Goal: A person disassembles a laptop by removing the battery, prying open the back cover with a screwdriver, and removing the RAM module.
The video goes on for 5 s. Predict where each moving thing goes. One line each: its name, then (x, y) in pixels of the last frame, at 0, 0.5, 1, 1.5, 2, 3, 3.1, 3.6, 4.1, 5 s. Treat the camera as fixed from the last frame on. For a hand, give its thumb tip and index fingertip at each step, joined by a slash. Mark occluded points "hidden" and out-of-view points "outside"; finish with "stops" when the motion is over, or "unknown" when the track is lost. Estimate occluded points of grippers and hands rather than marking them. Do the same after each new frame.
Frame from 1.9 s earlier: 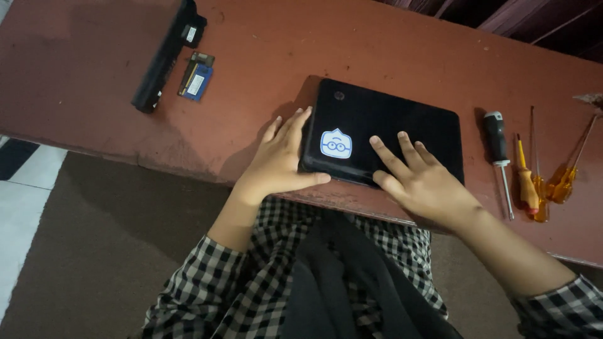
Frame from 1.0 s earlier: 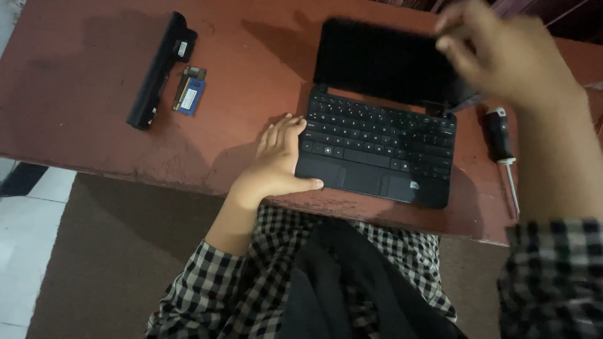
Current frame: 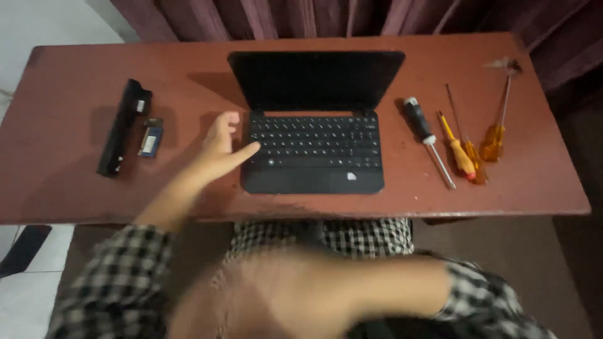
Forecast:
left hand: (258, 148)/(236, 117) (242, 92)/(246, 111) (245, 88)/(248, 112) (245, 78)/(251, 88) (244, 84)/(241, 88) (246, 83)/(237, 76) (250, 90)/(238, 83) (333, 134)/(311, 124) (338, 128)/(308, 122) (333, 130)/(308, 123)
right hand: (490, 209)/(511, 206) (341, 193)/(340, 161) (329, 187)/(337, 151) (337, 189)/(342, 156) (454, 186)/(449, 178) (397, 155)/(405, 145) (395, 155)/(401, 144) (389, 161)/(398, 150) (389, 162)/(398, 153) (368, 193)/(386, 156)

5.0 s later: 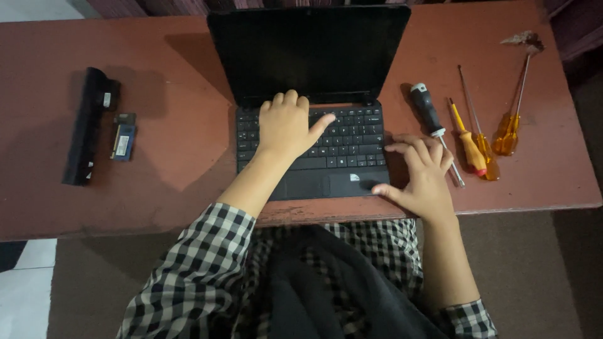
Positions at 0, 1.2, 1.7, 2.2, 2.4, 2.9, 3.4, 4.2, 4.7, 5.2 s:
black mini laptop: (315, 137) (309, 151) (314, 146) (312, 150) (311, 149) (311, 149) (327, 142) (339, 184) (346, 181) (345, 179)
yellow screwdriver with red cap: (468, 142) (468, 142) (468, 142) (468, 142) (468, 142) (468, 142) (468, 142) (488, 130) (436, 251) (408, 248)
left hand: (329, 121)/(301, 112) (182, 119)/(227, 112) (249, 157)/(243, 145) (253, 178)/(239, 109) (252, 181)/(221, 108) (277, 164)/(240, 120) (279, 149)/(228, 111) (259, 202)/(255, 193) (261, 186)/(263, 184) (264, 183)/(262, 184)
right hand: (368, 192)/(388, 150) (364, 200)/(374, 146) (415, 128)/(389, 109) (382, 156)/(393, 116) (379, 161)/(397, 118) (363, 155)/(382, 126) (386, 154)/(429, 154) (508, 157)/(513, 149) (468, 300)/(496, 258) (426, 256)/(463, 255)

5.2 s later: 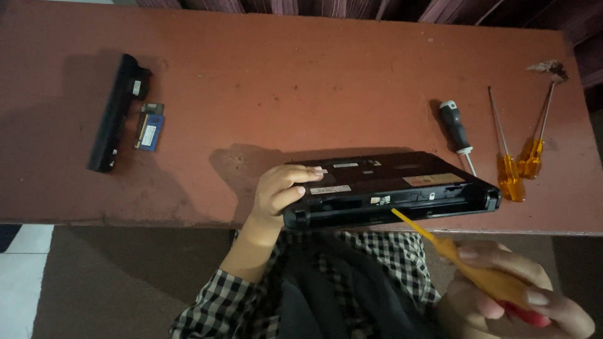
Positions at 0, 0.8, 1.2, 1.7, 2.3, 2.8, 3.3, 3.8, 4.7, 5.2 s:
yellow screwdriver with red cap: (466, 264) (448, 265) (445, 265) (444, 265) (454, 262) (458, 256) (461, 253) (449, 259) (454, 257) (467, 256)
left hand: (306, 186)/(304, 187) (304, 188)/(315, 178) (303, 190)/(315, 179) (304, 188)/(306, 184) (303, 189)/(317, 179) (304, 198)/(301, 191) (304, 188)/(306, 184) (304, 194)/(301, 188) (303, 188)/(300, 188) (305, 199)/(303, 187)
right hand: (492, 273)/(531, 276) (460, 294)/(497, 290) (455, 297)/(480, 310) (446, 302)/(494, 302) (478, 293)/(506, 283) (484, 298)/(531, 297) (490, 291)/(527, 291) (477, 309)/(505, 294) (494, 307)/(520, 308) (492, 271)/(552, 276)

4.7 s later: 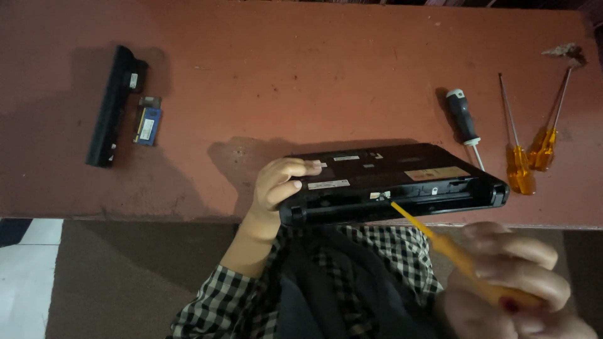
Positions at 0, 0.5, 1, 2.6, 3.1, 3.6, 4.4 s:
yellow screwdriver with red cap: (455, 255) (470, 254) hidden (583, 209) (569, 228) (549, 254) (530, 250)
left hand: (301, 183)/(298, 182) (302, 194)/(299, 182) (305, 199)/(301, 180) (306, 188)/(312, 177) (305, 198)/(310, 180) (313, 200)/(312, 178) (308, 191)/(302, 181)
right hand: (495, 311)/(524, 313) (494, 273)/(559, 281) (446, 270)/(447, 259) (510, 143)/(516, 141) unknown

